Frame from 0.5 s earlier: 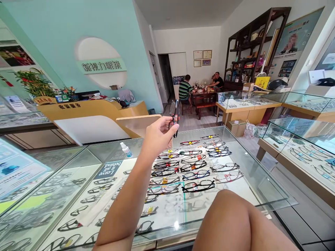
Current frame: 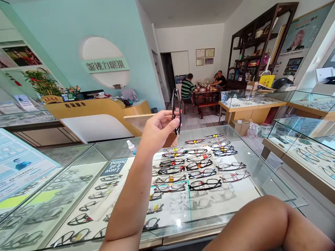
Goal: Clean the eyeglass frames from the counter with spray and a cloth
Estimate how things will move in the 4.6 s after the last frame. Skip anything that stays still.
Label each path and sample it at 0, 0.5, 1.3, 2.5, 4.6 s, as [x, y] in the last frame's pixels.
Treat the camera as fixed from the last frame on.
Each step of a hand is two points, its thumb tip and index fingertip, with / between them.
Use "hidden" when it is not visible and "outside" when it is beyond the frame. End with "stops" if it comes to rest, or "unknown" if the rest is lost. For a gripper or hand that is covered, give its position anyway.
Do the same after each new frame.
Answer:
black-framed eyeglasses with tag: [177, 112] [176, 111] [185, 114] [182, 118] [211, 103]
left hand: [180, 119]/[179, 114] [179, 118]/[179, 115] [187, 124]/[186, 117] [189, 126]/[184, 118] unknown

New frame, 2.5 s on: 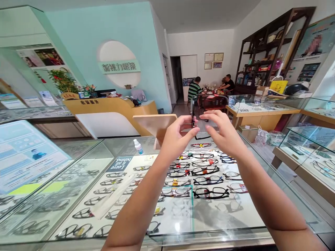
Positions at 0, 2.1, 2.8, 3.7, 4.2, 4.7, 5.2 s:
black-framed eyeglasses with tag: [194, 120] [226, 105] [199, 127] [201, 122] [207, 120] [212, 118] [214, 118]
small spray bottle with blue liquid: [138, 146] hidden [173, 129] [185, 132] [143, 117] [142, 146] [144, 150]
right hand: [208, 127]/[200, 121] [220, 107]/[215, 111] [195, 128]/[189, 134] [204, 117]/[195, 120] [210, 113]/[203, 115] [215, 110]/[209, 113] [217, 111]/[210, 114]

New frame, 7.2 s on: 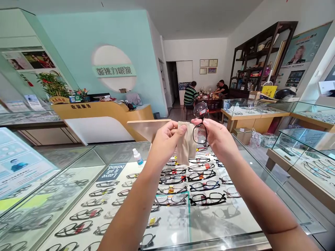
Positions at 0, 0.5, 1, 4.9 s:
black-framed eyeglasses with tag: [200, 123] [197, 122] [199, 121] [190, 122]
beige cleaning cloth: [185, 143] [190, 149] [193, 147] [192, 147]
left hand: [189, 125]/[184, 130] [196, 130]/[192, 128] [200, 132]/[199, 134] unknown
right hand: [203, 121]/[196, 122] [198, 122]/[192, 123] [199, 121]/[195, 123] [190, 133]/[183, 128]

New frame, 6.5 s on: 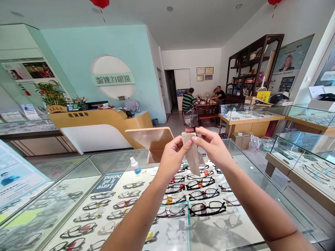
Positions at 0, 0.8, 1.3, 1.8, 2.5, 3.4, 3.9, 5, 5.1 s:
black-framed eyeglasses with tag: [191, 128] [192, 132] [190, 133] [190, 134] [191, 134] [192, 133] [184, 131] [190, 135] [186, 139]
beige cleaning cloth: [192, 151] [187, 152] [185, 154] [189, 157] [190, 154] [191, 149] [182, 153] [178, 150] [176, 150]
left hand: [194, 141]/[195, 141] [190, 143]/[187, 143] [192, 147]/[188, 146] [194, 149]/[194, 145] [199, 149]/[195, 144] [198, 147]/[196, 137] [183, 136]/[184, 137] [173, 131]/[181, 137] [171, 129]/[179, 136]
right hand: [192, 136]/[186, 133] [193, 133]/[189, 134] [192, 135]/[188, 136] [191, 135]/[188, 136] [193, 134]/[189, 136] [194, 134]/[193, 139] [186, 143]/[180, 136] [191, 135]/[187, 138] [188, 139]/[184, 142]

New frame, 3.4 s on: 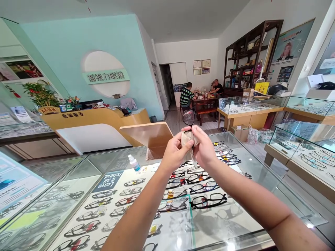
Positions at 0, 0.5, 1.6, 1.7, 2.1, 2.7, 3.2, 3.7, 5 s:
black-framed eyeglasses with tag: [189, 126] [180, 125] [186, 129] [183, 133] [179, 139] [177, 143] [180, 138] stops
beige cleaning cloth: [188, 143] [179, 147] [175, 145] [172, 145] [169, 147] [168, 143] [172, 139] [170, 140] [172, 145]
left hand: [196, 140]/[193, 131] [179, 130]/[181, 132] [168, 125]/[178, 131] [166, 124]/[175, 131] [162, 123]/[171, 131] [164, 126]/[160, 126] [178, 132]/[171, 128] [174, 128]/[172, 132] [176, 133]/[177, 132]
right hand: [191, 128]/[191, 132] [183, 137]/[176, 130] [188, 129]/[183, 131] [185, 133]/[180, 136] [180, 140]/[177, 143] [176, 142]/[175, 146] [178, 139]/[177, 143] [179, 139]/[179, 143] [181, 138]/[181, 145]

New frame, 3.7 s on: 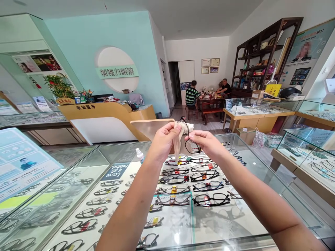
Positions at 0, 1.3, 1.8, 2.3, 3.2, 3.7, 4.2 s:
black-framed eyeglasses with tag: [188, 136] [191, 137] [189, 140] [190, 139] [193, 140] [194, 141] [190, 142]
beige cleaning cloth: [180, 137] [181, 142] [181, 140] [182, 140] [186, 145] [187, 143] [182, 146]
left hand: [185, 125]/[181, 129] [186, 129]/[186, 129] [191, 130]/[184, 131] [189, 134]/[185, 128] [192, 137]/[186, 130] [188, 133]/[187, 132] [182, 124]/[183, 133]

